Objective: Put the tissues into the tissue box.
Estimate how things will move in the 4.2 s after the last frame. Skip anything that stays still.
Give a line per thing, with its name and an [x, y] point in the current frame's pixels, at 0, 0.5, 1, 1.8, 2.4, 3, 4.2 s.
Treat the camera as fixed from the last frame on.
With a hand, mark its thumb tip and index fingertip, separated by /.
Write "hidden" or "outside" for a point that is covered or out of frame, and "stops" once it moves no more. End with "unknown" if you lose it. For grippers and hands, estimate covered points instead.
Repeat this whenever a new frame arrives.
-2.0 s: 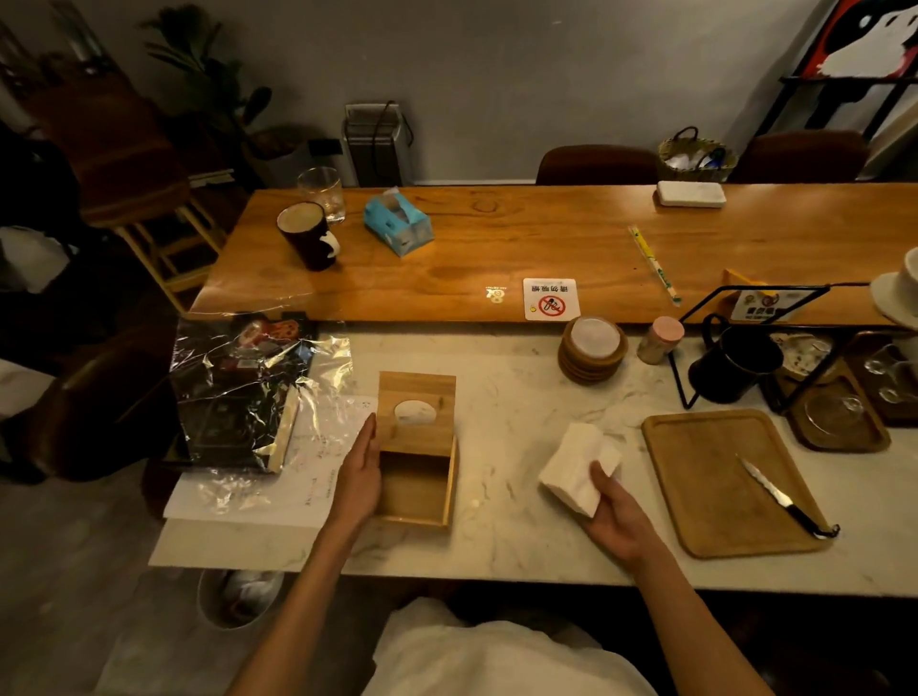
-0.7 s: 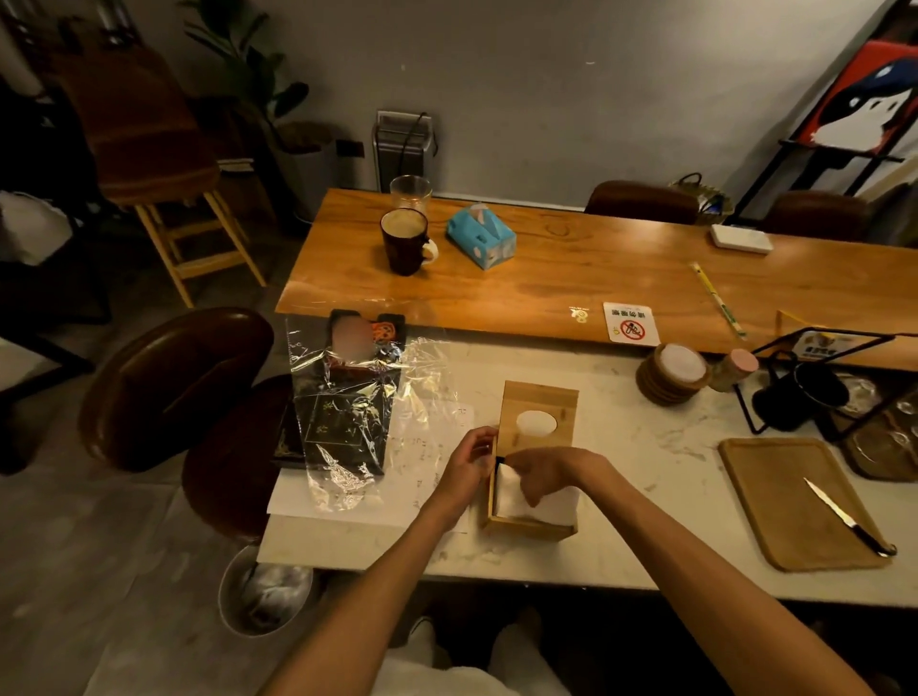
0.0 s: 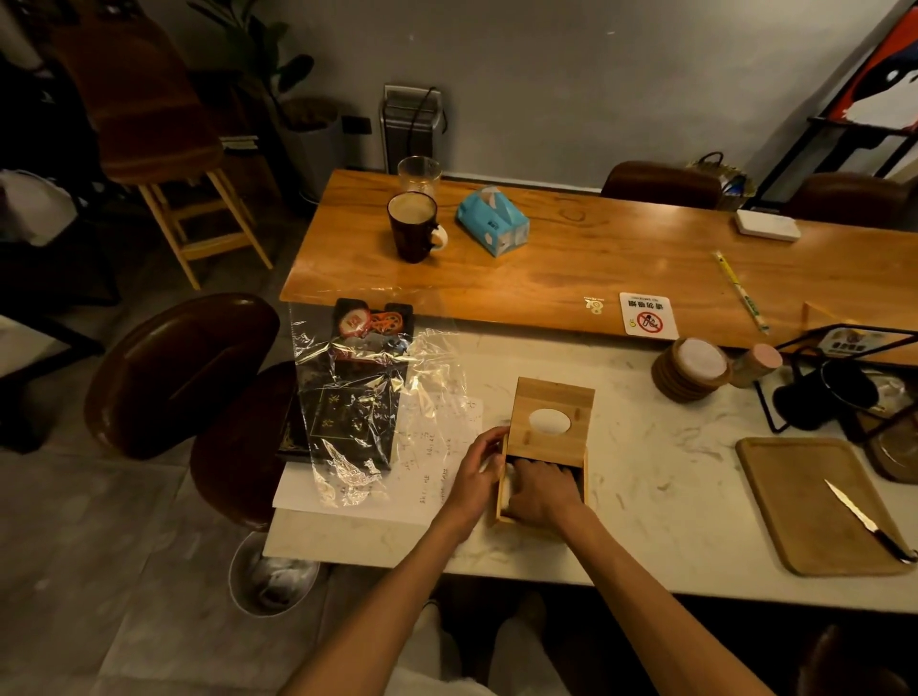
stack of white tissues: [525, 495] [525, 499] [523, 499] [542, 499] [539, 499] [542, 500] [551, 506]
left hand: [501, 457]/[511, 428] [504, 455]/[508, 431] [504, 450]/[506, 423] [519, 496]/[532, 479] [524, 511]/[515, 470] [514, 503]/[513, 469] [525, 454]/[526, 443]
right hand: [506, 501]/[510, 471] [532, 492]/[516, 470] [517, 502]/[503, 464] [565, 505]/[563, 494] [548, 502]/[566, 481] [555, 510]/[545, 493] [595, 457]/[584, 438]

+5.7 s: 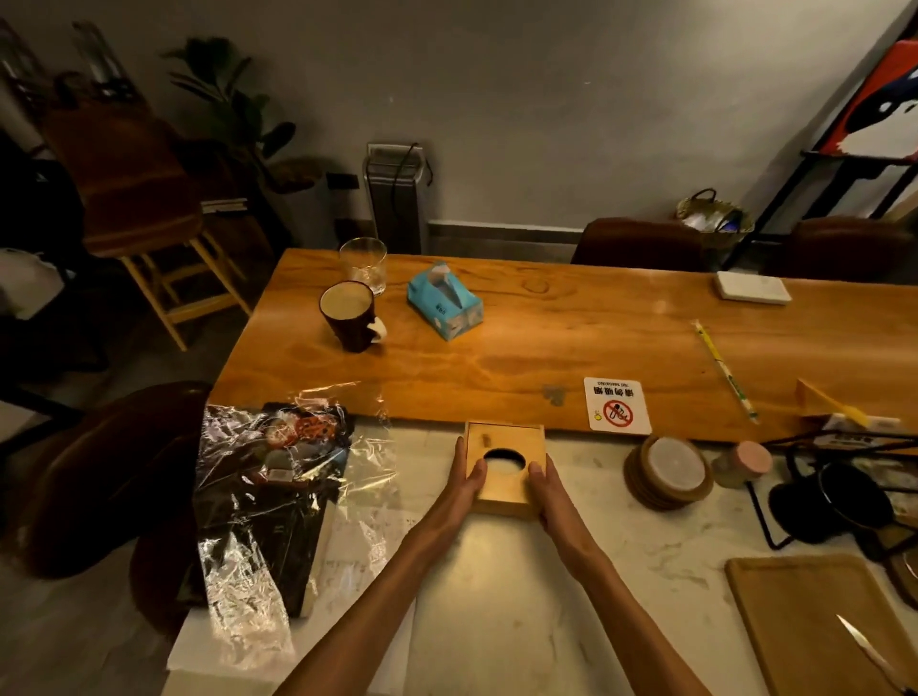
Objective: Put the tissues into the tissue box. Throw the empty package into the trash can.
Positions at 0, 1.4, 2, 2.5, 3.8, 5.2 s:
wooden tissue box with hinged lid: [505, 469] [480, 499] stops
clear plastic package: [294, 509] [294, 509] [308, 415] outside [282, 224] [291, 83]
left hand: [487, 453]/[462, 432] [160, 517]/[119, 510] [189, 418]/[187, 371] outside [12, 52]/[81, 26] [112, 35]/outside
right hand: [534, 459]/[536, 443] [377, 470]/[394, 443] [408, 386]/[434, 337] outside outside/[369, 14] [468, 37]/outside

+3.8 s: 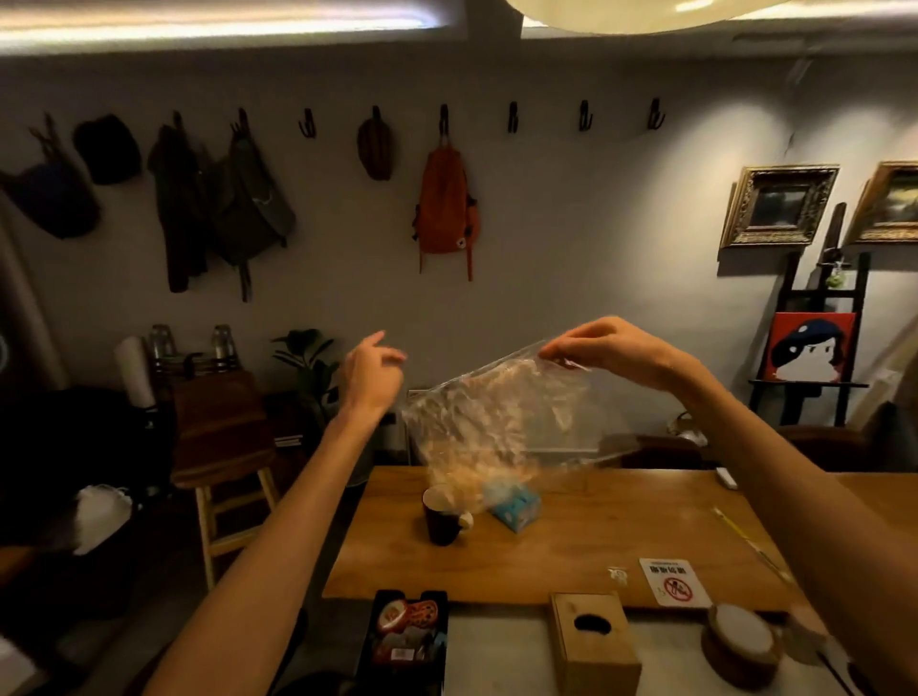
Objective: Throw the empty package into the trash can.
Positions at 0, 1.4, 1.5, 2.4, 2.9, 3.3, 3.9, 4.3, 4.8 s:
clear plastic package: [509, 423] [524, 376] [526, 397] [446, 477] [156, 584] outside outside outside outside
left hand: [384, 366]/[406, 355] [457, 364]/[462, 343] [455, 367]/[466, 351] [421, 423]/[409, 443] [87, 621]/[108, 595] outside outside outside outside
right hand: [561, 351]/[543, 355] [581, 362]/[566, 347] [583, 367]/[571, 355] [407, 416]/[388, 402] [203, 556]/[198, 542] outside outside outside outside

